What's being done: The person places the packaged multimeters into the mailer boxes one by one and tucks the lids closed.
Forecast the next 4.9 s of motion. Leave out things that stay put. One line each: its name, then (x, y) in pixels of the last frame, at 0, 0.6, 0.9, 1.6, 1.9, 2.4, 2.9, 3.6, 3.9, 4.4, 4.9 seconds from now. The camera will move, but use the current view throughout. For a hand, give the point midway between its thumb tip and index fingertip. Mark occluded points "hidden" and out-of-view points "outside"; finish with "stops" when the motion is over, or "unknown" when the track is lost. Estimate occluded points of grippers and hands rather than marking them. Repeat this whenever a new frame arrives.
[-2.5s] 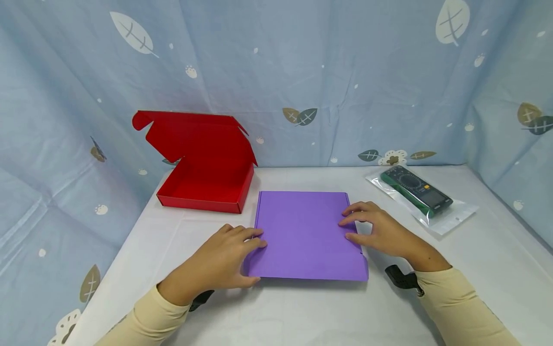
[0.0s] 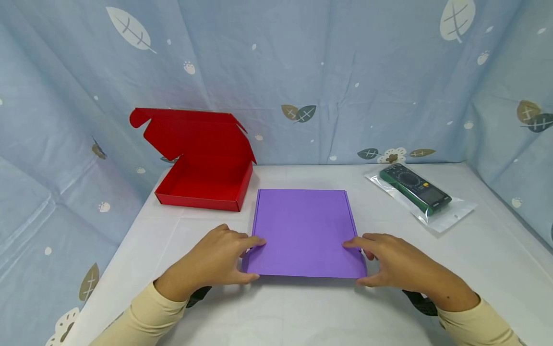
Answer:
left hand: (257, 263) (256, 267) (254, 265) (253, 263) (253, 263) (255, 264) (258, 259) (258, 258) (257, 253) stops
right hand: (350, 269) (353, 269) (353, 269) (352, 269) (352, 268) (352, 267) (345, 263) (347, 254) stops

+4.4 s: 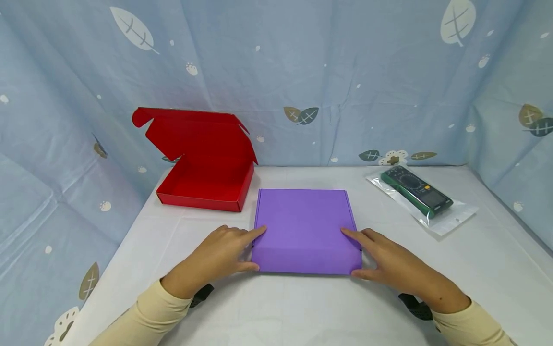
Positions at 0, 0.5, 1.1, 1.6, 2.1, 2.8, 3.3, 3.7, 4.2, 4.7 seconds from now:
purple mailer box: (306, 231) (306, 230) (306, 228) (305, 224) (305, 209) (305, 193) (306, 186) stops
left hand: (258, 252) (259, 251) (258, 249) (258, 245) (262, 227) (267, 209) (268, 200) (269, 196) stops
right hand: (347, 255) (346, 253) (350, 252) (349, 248) (347, 231) (344, 208) (342, 200) (341, 196) (341, 195) (357, 189)

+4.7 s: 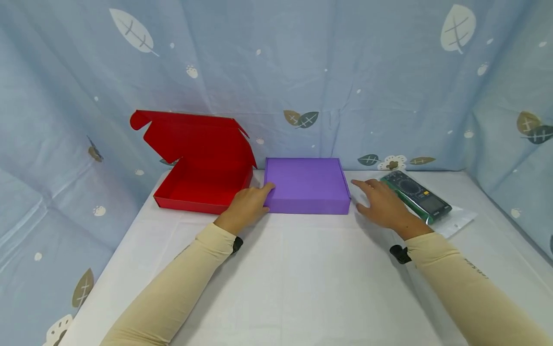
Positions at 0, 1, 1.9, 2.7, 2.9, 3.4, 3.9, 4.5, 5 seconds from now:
red mailer box: (202, 168) (202, 168) (202, 168) (203, 169) (204, 169) (202, 172) (202, 176) (202, 183) (204, 189)
multimeter in a plastic bag: (418, 197) (414, 195) (414, 196) (415, 197) (415, 197) (417, 200) (418, 203) (402, 209) (391, 218)
left hand: (268, 199) (269, 200) (206, 176) (159, 187) (157, 186) (156, 191) (154, 196) (154, 203) (154, 212)
right hand: (356, 194) (413, 198) (415, 202) (416, 203) (417, 202) (421, 202) (420, 204) (404, 213) (392, 222)

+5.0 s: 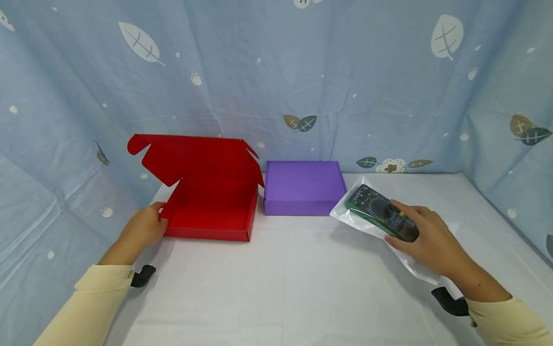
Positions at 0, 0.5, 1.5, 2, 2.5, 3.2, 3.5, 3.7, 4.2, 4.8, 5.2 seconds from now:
red mailer box: (206, 191) (208, 201) (211, 216) (211, 221) (225, 224) (244, 223) (255, 222) (264, 221) (286, 215) (300, 216) (302, 215)
multimeter in a plastic bag: (386, 216) (378, 224) (365, 237) (360, 245) (357, 254) (349, 260) (345, 261) (338, 258) (326, 249) (315, 245) (307, 243)
left hand: (158, 213) (156, 224) (155, 242) (155, 248) (168, 250) (188, 250) (200, 249) (208, 249) (229, 249) (243, 253) (244, 254)
right hand: (389, 221) (380, 230) (369, 244) (364, 253) (361, 263) (353, 272) (349, 272) (344, 269) (331, 260) (319, 255) (311, 254)

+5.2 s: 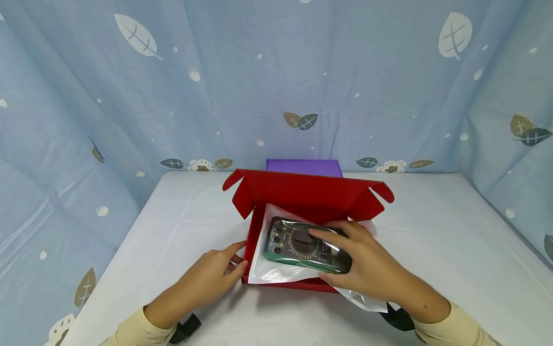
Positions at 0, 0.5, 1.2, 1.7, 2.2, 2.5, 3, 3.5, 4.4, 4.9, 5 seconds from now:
multimeter in a plastic bag: (309, 246) (299, 242) (297, 238) (296, 239) (296, 240) (296, 239) (296, 241) stops
right hand: (313, 257) (304, 253) (302, 248) (301, 248) (298, 249) (298, 249) (299, 250) (298, 253) (298, 251) (319, 237) (325, 235)

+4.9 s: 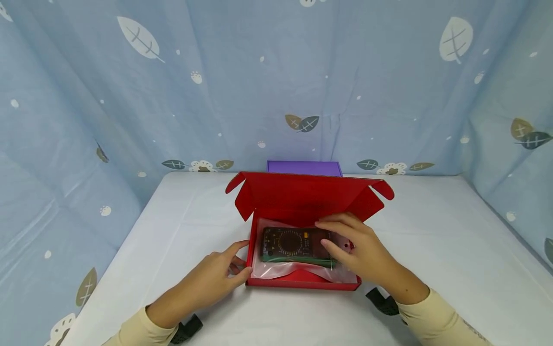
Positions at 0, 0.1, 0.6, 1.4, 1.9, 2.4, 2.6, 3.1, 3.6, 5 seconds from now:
left hand: (250, 260) (250, 261) (242, 242) (236, 190) (238, 192) (240, 194) (240, 194) (243, 194) stops
right hand: (319, 239) (325, 237) (373, 218) (409, 194) (377, 200) (368, 201) (368, 201) (366, 201) (366, 201) (361, 202)

